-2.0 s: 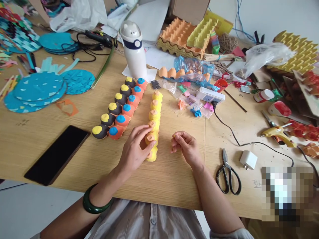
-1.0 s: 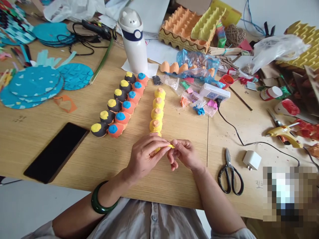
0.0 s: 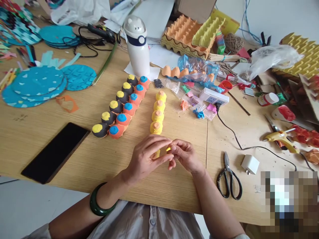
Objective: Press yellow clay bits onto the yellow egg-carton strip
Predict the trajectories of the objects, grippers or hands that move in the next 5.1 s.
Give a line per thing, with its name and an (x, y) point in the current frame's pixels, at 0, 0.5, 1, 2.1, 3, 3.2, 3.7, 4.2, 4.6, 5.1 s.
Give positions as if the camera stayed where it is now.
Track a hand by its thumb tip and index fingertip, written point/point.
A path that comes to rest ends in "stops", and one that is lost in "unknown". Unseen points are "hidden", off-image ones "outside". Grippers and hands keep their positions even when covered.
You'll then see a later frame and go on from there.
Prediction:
small yellow clay piece: (168, 149) (168, 150) (167, 146) (168, 148) (165, 149) (171, 145) (174, 146) (168, 144) (169, 142) (171, 141)
left hand: (172, 152)/(173, 144) (170, 150)/(173, 148) (167, 147)/(174, 143) (165, 150)/(170, 149) (162, 153)/(167, 152) (156, 147)/(160, 143) (157, 148)/(163, 143) (150, 143)/(155, 135) (159, 140)/(153, 125) (155, 137)/(153, 127)
right hand: (172, 146)/(169, 151) (171, 146)/(169, 154) (172, 146)/(166, 155) (169, 150)/(167, 153) (165, 150)/(165, 152) (169, 144)/(167, 144) (174, 142)/(169, 143) (169, 144)/(168, 144) (170, 142)/(168, 141) (171, 141)/(170, 141)

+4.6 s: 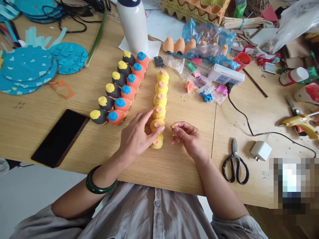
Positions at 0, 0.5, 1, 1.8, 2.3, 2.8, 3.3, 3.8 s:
yellow egg-carton strip: (159, 110) (165, 111) (167, 115) (165, 110) (166, 108) (167, 109) (169, 112) (170, 111)
left hand: (162, 126)/(155, 110) (157, 123)/(155, 112) (169, 121)/(171, 130) (173, 130)/(167, 126) (175, 130)/(168, 124) (175, 128)/(169, 123) (172, 128)/(169, 125) (175, 131)/(170, 128)

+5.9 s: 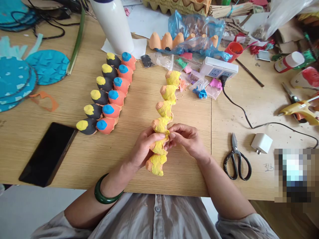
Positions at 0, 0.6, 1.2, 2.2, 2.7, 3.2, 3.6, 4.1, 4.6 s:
yellow egg-carton strip: (163, 123) (163, 121) (167, 118) (162, 124) (165, 122) (166, 123) (160, 119) (158, 117) (164, 120)
left hand: (166, 134)/(167, 134) (166, 134)/(166, 132) (168, 134)/(167, 132) (161, 128)/(168, 129) (165, 133)/(166, 133) (167, 134)/(166, 136) (161, 128)/(161, 130) (160, 126)/(160, 128) (165, 131)/(166, 132)
right hand: (168, 133)/(168, 134) (169, 130)/(170, 139) (167, 139)/(169, 138) (170, 136)/(166, 136) (166, 140)/(169, 140) (165, 139)/(170, 140) (170, 131)/(165, 128) (172, 129)/(166, 124) (168, 130)/(169, 135)

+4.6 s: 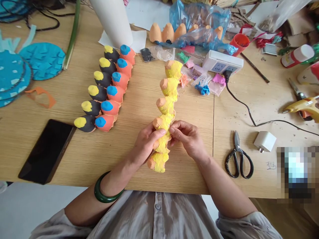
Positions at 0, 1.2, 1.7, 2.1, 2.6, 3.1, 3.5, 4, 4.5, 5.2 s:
yellow egg-carton strip: (165, 117) (165, 120) (166, 120) (166, 122) (155, 106) (154, 104) (156, 106) (160, 116) (154, 118) (154, 118)
small yellow clay piece: hidden hidden hidden hidden hidden hidden hidden (184, 115) (180, 118) (160, 106)
left hand: (166, 129)/(167, 130) (167, 128)/(169, 132) (167, 128)/(168, 131) (167, 129)/(167, 130) (160, 122)/(158, 122) (159, 120)/(158, 119) (160, 120)/(158, 119) (162, 124)/(158, 122) (160, 123)/(165, 114) (158, 107)/(158, 108)
right hand: (169, 128)/(170, 133) (170, 127)/(171, 135) (167, 135)/(170, 133) (168, 136)/(170, 134) (169, 129)/(162, 126) (173, 131)/(163, 124) (174, 132)/(161, 126) (186, 115)/(183, 110) (183, 121)/(178, 116) (179, 118)/(171, 123)

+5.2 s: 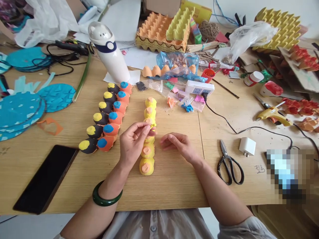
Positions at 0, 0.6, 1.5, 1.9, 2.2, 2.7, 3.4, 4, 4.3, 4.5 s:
small yellow clay piece: (153, 124) (165, 136) (165, 140) (165, 141) (166, 141) (164, 140) (170, 142) (168, 139) hidden hidden
left hand: (150, 125)/(151, 126) (162, 138)/(164, 135) (165, 140)/(166, 140) (166, 142)/(168, 140) (166, 142)/(167, 139) (166, 141)/(166, 141) (161, 137)/(163, 133) (164, 139)/(166, 139) (164, 140)/(167, 139) (163, 140)/(169, 135)
right hand: (169, 132)/(163, 138) (164, 141)/(163, 136) (166, 138)/(165, 147) (167, 138)/(166, 149) (167, 138)/(167, 146) (166, 138)/(166, 147) (169, 137)/(167, 139) (169, 134)/(168, 140) (162, 143)/(163, 141) (163, 140)/(164, 144)

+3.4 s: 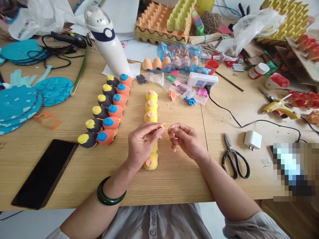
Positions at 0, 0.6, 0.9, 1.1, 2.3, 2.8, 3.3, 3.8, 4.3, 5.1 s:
yellow egg-carton strip: (151, 128) (151, 128) (151, 128) (151, 128) (159, 134) (160, 137) (160, 136) (157, 133) (156, 129) (162, 131)
small yellow clay piece: (173, 135) (172, 131) hidden hidden (169, 131) (168, 133) (169, 132) (174, 128) (170, 130) (171, 128)
left hand: (164, 129)/(166, 125) (167, 131)/(169, 131) (167, 133)/(170, 132) (166, 132)/(172, 127) (157, 124)/(160, 122) (163, 128)/(162, 123) (162, 127)/(165, 122) (158, 122)/(162, 122) (152, 116)/(155, 118) (161, 131)/(163, 123)
right hand: (172, 129)/(170, 132) (173, 126)/(171, 132) (165, 135)/(165, 134) (166, 133)/(167, 137) (168, 128)/(168, 128) (169, 129)/(167, 131) (170, 129)/(168, 131) (173, 128)/(172, 127) (170, 129)/(169, 129) (171, 126)/(170, 127)

